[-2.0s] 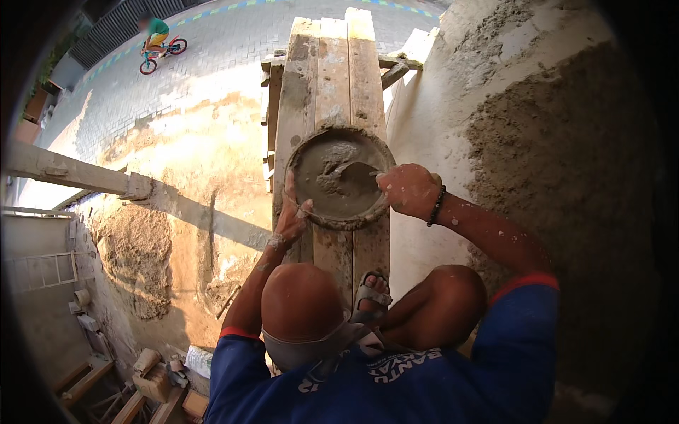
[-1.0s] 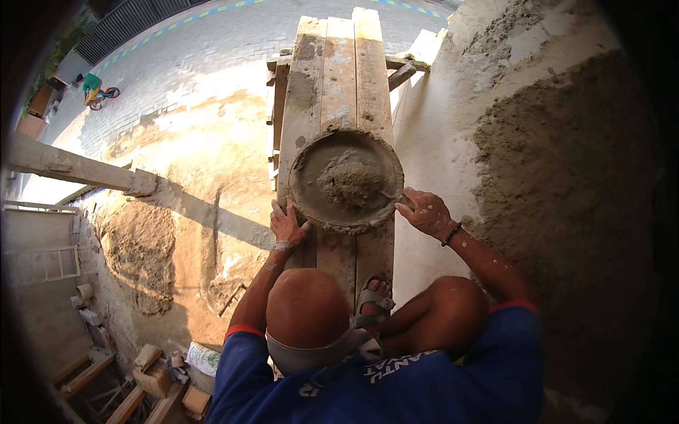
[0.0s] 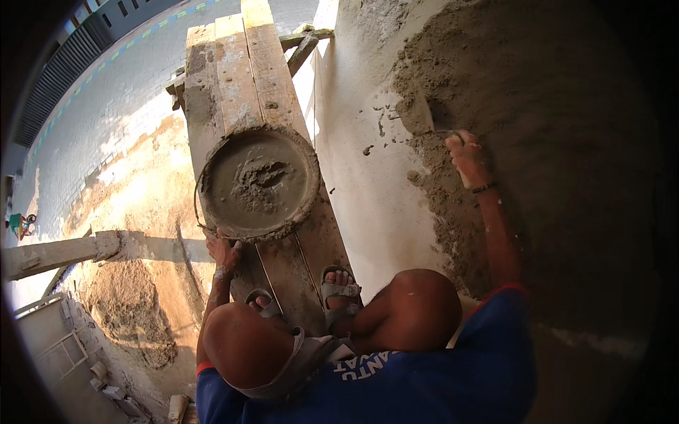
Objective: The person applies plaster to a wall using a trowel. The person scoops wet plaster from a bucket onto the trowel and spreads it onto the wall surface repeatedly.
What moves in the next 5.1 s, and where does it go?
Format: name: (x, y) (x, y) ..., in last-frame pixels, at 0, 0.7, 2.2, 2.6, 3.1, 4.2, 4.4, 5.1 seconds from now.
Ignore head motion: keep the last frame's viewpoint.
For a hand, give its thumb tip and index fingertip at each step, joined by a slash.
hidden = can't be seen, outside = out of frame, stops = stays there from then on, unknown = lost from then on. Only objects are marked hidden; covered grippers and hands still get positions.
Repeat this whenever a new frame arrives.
metal trowel with wooden handle: (422, 112) (388, 138) (459, 100) (330, 140) (265, 182) (381, 82) (450, 48) (400, 75)
left hand: (238, 245)/(217, 228) (240, 246)/(218, 230) (245, 237)/(223, 225) (249, 237)/(226, 223) (252, 239)/(230, 225) (240, 251)/(220, 230) stops
right hand: (444, 134)/(451, 142) (398, 159)/(407, 159) (468, 130)/(473, 124) (397, 155)/(389, 130) (310, 187)/(303, 172) (418, 97)/(425, 98) (463, 86)/(468, 81) (410, 103)/(421, 101)

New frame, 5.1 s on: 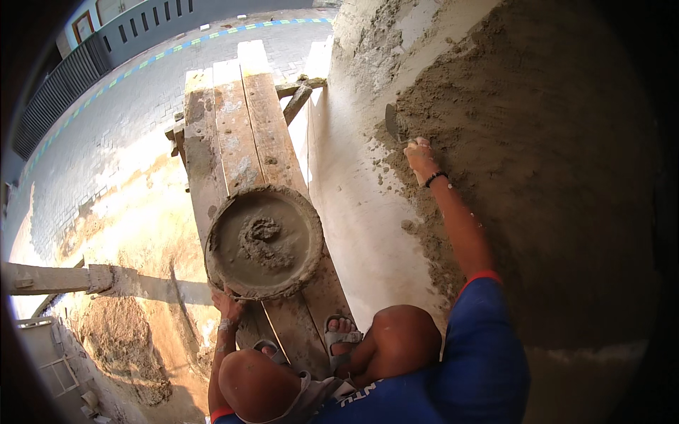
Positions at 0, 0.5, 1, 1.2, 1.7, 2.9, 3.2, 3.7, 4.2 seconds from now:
metal trowel with wooden handle: (394, 123) (446, 102) (358, 82) (455, 77) (330, 212) (329, 135) (483, 55) (414, 105) (488, 69)
left hand: (244, 301)/(224, 280) (249, 291)/(226, 272) stops
right hand: (404, 151)/(414, 147) (456, 137)/(466, 127) (463, 168)/(450, 133) (486, 113)/(480, 109) (384, 214)/(372, 202) (418, 190)/(413, 165) (509, 86)/(509, 82) (447, 129)/(451, 119) (506, 103)/(513, 96)

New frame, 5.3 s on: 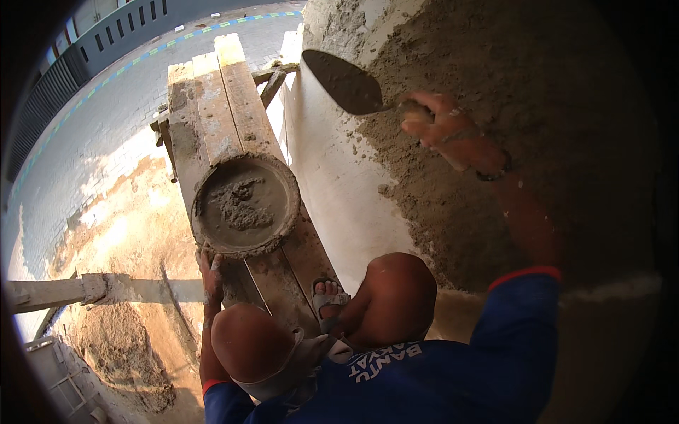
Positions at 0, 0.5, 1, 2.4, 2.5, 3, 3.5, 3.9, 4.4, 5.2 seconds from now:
metal trowel with wooden handle: (346, 85) (264, 202) (254, 212) (367, 169) (368, 159) (428, 147) (419, 128) (582, 83) (298, 222) (266, 257)
round plaster bucket: (245, 206) (248, 205) (249, 206) (245, 206) (245, 205) (245, 206) (244, 206) (243, 204) (243, 204) (259, 253)
left hand: (216, 254)/(207, 243) (216, 236)/(212, 225) (220, 240)/(218, 236) (210, 244)/(213, 239) (210, 244)/(213, 239) (209, 244)/(211, 239) (208, 243)/(210, 237) (208, 241)/(209, 237) (231, 249)/(226, 243) (242, 296)/(231, 280)
right hand: (409, 126)/(404, 102) (295, 199)/(296, 196) (300, 223)/(291, 211) (388, 191)/(393, 180) (382, 183)/(390, 176) (439, 183)/(445, 173) (500, 205)/(503, 167) (563, 132)/(563, 127) (350, 231)/(343, 215) (301, 257)/(295, 248)

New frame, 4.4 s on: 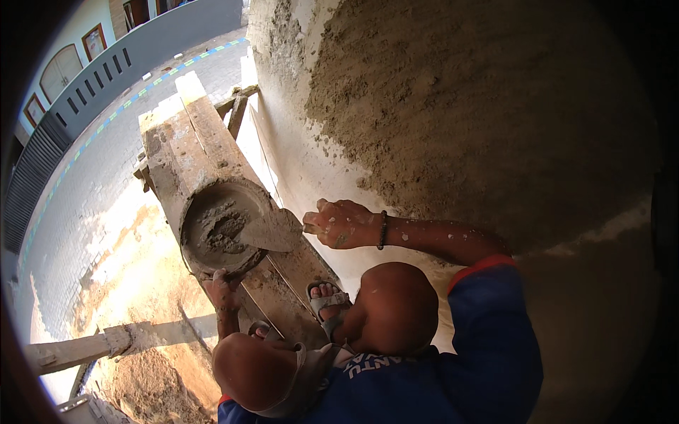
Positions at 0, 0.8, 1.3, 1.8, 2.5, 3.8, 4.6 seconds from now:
metal trowel with wooden handle: (273, 231) (255, 271) (256, 268) (315, 194) (474, 98) (459, 13) (297, 161)
round plaster bucket: (227, 227) (247, 269) (245, 271) (243, 271) (242, 272) (243, 269) (245, 267)
left hand: (224, 271)/(219, 266) (239, 311)/(228, 299) (231, 316)/(222, 307) (227, 314)/(218, 303) (224, 310)/(216, 300) (230, 302)/(222, 291) (230, 307)/(221, 295)
right hand: (324, 229)/(314, 215) (288, 265)/(280, 258) (302, 271)/(294, 263) (406, 219)/(396, 184) (523, 162)/(521, 142) (539, 91)/(535, 61) (371, 178)/(360, 158)

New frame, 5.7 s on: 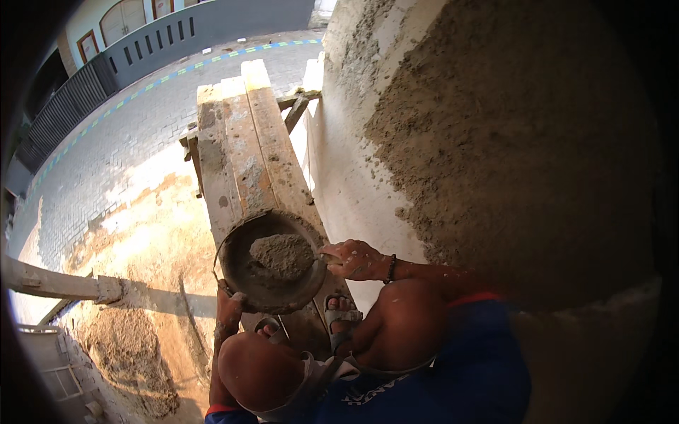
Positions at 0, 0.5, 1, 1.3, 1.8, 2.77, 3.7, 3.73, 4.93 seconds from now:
metal trowel with wooden handle: (284, 255) (371, 30) (586, 53) (341, 217) (292, 267) (315, 169) (545, 35) (519, 46) (278, 239)
round plaster bucket: (272, 262) (269, 259) (270, 259) (273, 259) (281, 258) (271, 256) (269, 258) (269, 257) (265, 249)
left hand: (243, 294)/(238, 282) (240, 291)/(236, 278) (238, 291)/(234, 277) (244, 290)/(238, 277) (257, 285)/(244, 271) (240, 288)/(237, 272) (248, 275)/(239, 259) (248, 275)/(239, 259) (243, 278)/(232, 259)
right hand: (333, 268)/(322, 251) (525, 134)/(504, 80) (604, 110)/(604, 99) (390, 217)/(383, 197) (328, 272)/(317, 261) (384, 199)/(381, 170) (571, 93)/(571, 83) (551, 100)/(553, 89) (324, 253)/(319, 244)

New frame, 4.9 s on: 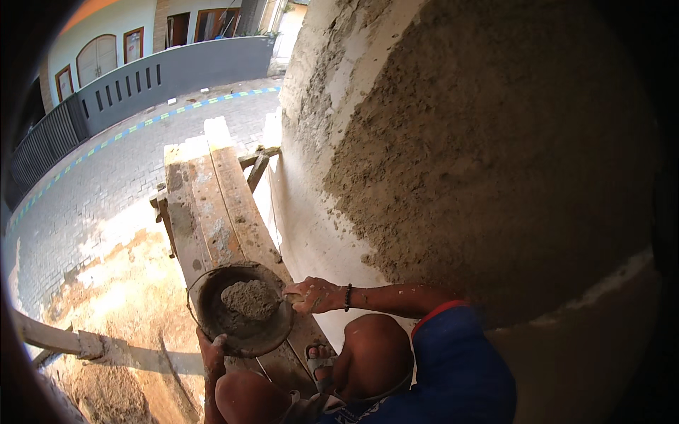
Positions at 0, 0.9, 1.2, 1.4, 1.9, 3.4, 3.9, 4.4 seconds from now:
metal trowel with wooden handle: (253, 299) (550, 5) (437, 97) (307, 251) (259, 305) (471, 51) (344, 129) (424, 110)
right hand: (297, 308)/(291, 300) (568, 39)/(569, 41) (477, 134)/(478, 118) (353, 253)/(340, 238) (287, 305)/(282, 300) (492, 87)/(499, 82) (361, 156)/(366, 148) (441, 141)/(445, 133)

